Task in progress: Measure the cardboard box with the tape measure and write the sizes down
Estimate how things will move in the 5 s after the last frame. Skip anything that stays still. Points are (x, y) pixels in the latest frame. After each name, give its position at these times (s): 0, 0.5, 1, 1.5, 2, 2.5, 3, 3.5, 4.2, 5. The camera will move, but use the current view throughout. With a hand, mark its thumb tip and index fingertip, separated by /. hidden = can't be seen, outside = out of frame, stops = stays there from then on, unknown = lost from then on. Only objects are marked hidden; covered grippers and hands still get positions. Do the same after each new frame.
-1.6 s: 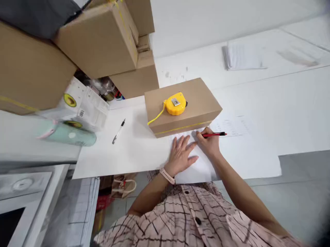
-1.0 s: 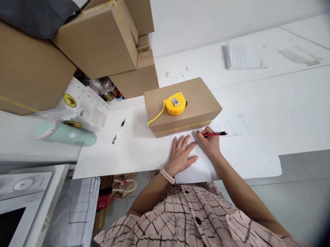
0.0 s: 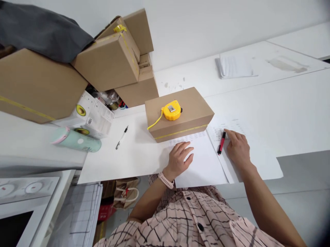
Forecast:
yellow tape measure: (172, 110) (171, 108) (188, 166) (158, 145) (128, 120) (139, 117) (137, 122) (133, 132) (131, 133) (163, 153)
small cardboard box with yellow tape: (178, 114) (178, 114) (178, 114) (178, 114) (178, 114) (178, 116) (175, 119) (171, 122) (171, 123) (169, 119)
left hand: (192, 152)/(193, 147) (180, 114)/(164, 99) (195, 168)/(187, 150) (157, 145)/(153, 133) (123, 113)/(124, 115) (133, 110)/(135, 113) (132, 116)/(135, 120) (127, 127)/(131, 128) (125, 131)/(129, 129) (160, 150)/(163, 142)
right hand: (232, 140)/(223, 129) (233, 137)/(228, 128) (207, 155)/(197, 160) (215, 131)/(215, 129) (201, 93)/(205, 93) (200, 94)/(197, 102) (196, 95)/(194, 102) (190, 99)/(189, 104) (189, 100)/(197, 104) (185, 129)/(182, 118)

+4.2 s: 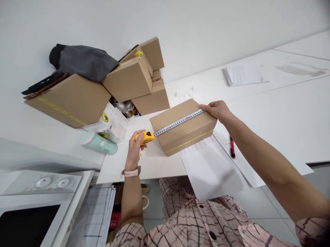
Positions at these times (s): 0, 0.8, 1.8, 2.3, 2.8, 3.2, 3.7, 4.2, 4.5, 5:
yellow tape measure: (146, 137) (176, 155) (185, 151) (185, 151) (186, 151) (158, 149) (153, 128) (194, 158) stops
small cardboard box with yellow tape: (183, 127) (182, 123) (185, 120) (185, 122) (185, 122) (185, 122) (185, 115) (184, 113) stops
left hand: (144, 133)/(145, 132) (175, 150)/(177, 144) (182, 139)/(189, 145) (182, 139)/(191, 145) (183, 142)/(189, 144) (157, 145)/(155, 141) (152, 124)/(153, 122) (197, 156)/(192, 147) (195, 157)/(192, 148) (195, 154)/(192, 148)
right hand: (199, 107)/(207, 111) (196, 133)/(193, 123) (196, 112)/(193, 116) (187, 104)/(178, 102) (187, 101)/(180, 98) (227, 111)/(215, 112) (202, 94)/(203, 97) (199, 91)/(197, 96) (199, 88)/(196, 94) (188, 89)/(193, 97)

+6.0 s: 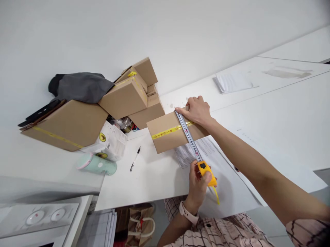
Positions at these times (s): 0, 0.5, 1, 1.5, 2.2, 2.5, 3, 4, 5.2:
yellow tape measure: (206, 174) (201, 179) (196, 192) (211, 205) (173, 137) (172, 130) stops
red and black pen: (239, 167) (239, 167) (239, 167) (239, 167) (235, 153) (236, 154) (244, 164) (221, 152) (219, 151)
left hand: (209, 171)/(201, 162) (205, 182)/(195, 165) (205, 200)/(190, 178) (222, 223)/(208, 187) (181, 144)/(171, 132) (178, 134)/(172, 126) (179, 138)/(172, 129) (225, 184)/(214, 168) (224, 182)/(213, 167)
right hand: (176, 108)/(186, 108) (179, 105)/(186, 109) (192, 137)/(195, 134) (252, 143)/(250, 139) (226, 153)/(233, 149) (234, 155)/(229, 153) (239, 152)/(229, 158) (204, 152)/(212, 158) (206, 153)/(212, 158)

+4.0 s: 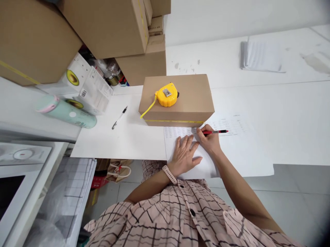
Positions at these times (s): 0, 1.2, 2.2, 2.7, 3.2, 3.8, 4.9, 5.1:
yellow tape measure: (168, 95) (168, 95) (168, 95) (168, 95) (168, 95) (168, 95) (184, 119) (179, 122)
red and black pen: (213, 132) (212, 131) (213, 131) (214, 130) (213, 130) (226, 139) (226, 149) (226, 149)
right hand: (196, 128)/(201, 134) (197, 128)/(201, 134) (197, 129)/(203, 135) (198, 128)/(203, 134) (198, 128)/(204, 134) (217, 129)/(217, 126) (226, 126)/(213, 120) (216, 123)/(202, 118)

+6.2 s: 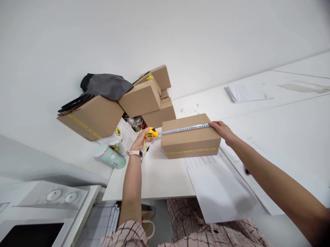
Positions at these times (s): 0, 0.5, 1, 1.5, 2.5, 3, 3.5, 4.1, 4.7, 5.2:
yellow tape measure: (152, 133) (155, 132) (155, 133) (155, 132) (202, 167) (204, 167) (163, 163) (169, 154) (212, 181) (215, 180)
left hand: (150, 128)/(152, 130) (153, 128)/(156, 130) (153, 127)/(156, 130) (154, 128)/(156, 129) (199, 156)/(208, 159) (203, 158)/(210, 160) (164, 159)/(162, 155) (179, 152)/(171, 144) (220, 180)/(213, 168) (225, 180)/(211, 164)
right hand: (208, 123)/(211, 125) (209, 122)/(210, 127) (207, 123)/(205, 123) (208, 124)/(211, 127) (189, 116)/(188, 119) (188, 113)/(188, 116) (219, 128)/(215, 125) (201, 110)/(196, 113) (203, 113)/(190, 111) (202, 112)/(190, 112)

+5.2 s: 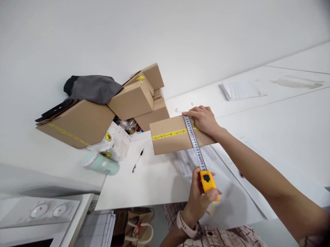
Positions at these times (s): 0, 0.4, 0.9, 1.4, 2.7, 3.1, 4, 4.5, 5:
yellow tape measure: (209, 185) (201, 168) (201, 165) (201, 166) (202, 196) (204, 195) (209, 198) (212, 197) (209, 189)
small cardboard box with yellow tape: (181, 134) (181, 134) (182, 135) (182, 135) (182, 144) (183, 140) stops
red and black pen: (241, 174) (241, 174) (241, 174) (241, 174) (241, 174) (240, 169) (237, 159) (240, 162) (250, 168)
left hand: (217, 189)/(205, 169) (212, 172)/(196, 151) (211, 168)/(198, 153) (210, 168)/(198, 154) (215, 210)/(197, 183) (217, 209)/(200, 182) (224, 215)/(204, 183) (226, 213)/(206, 183) (223, 200)/(203, 172)
right hand: (194, 114)/(182, 114) (194, 114)/(183, 114) (194, 115)/(183, 115) (195, 115)/(183, 115) (194, 142)/(192, 135) (208, 139)/(198, 133) (228, 158)/(226, 156) (242, 159)/(234, 155) (235, 157)/(234, 164)

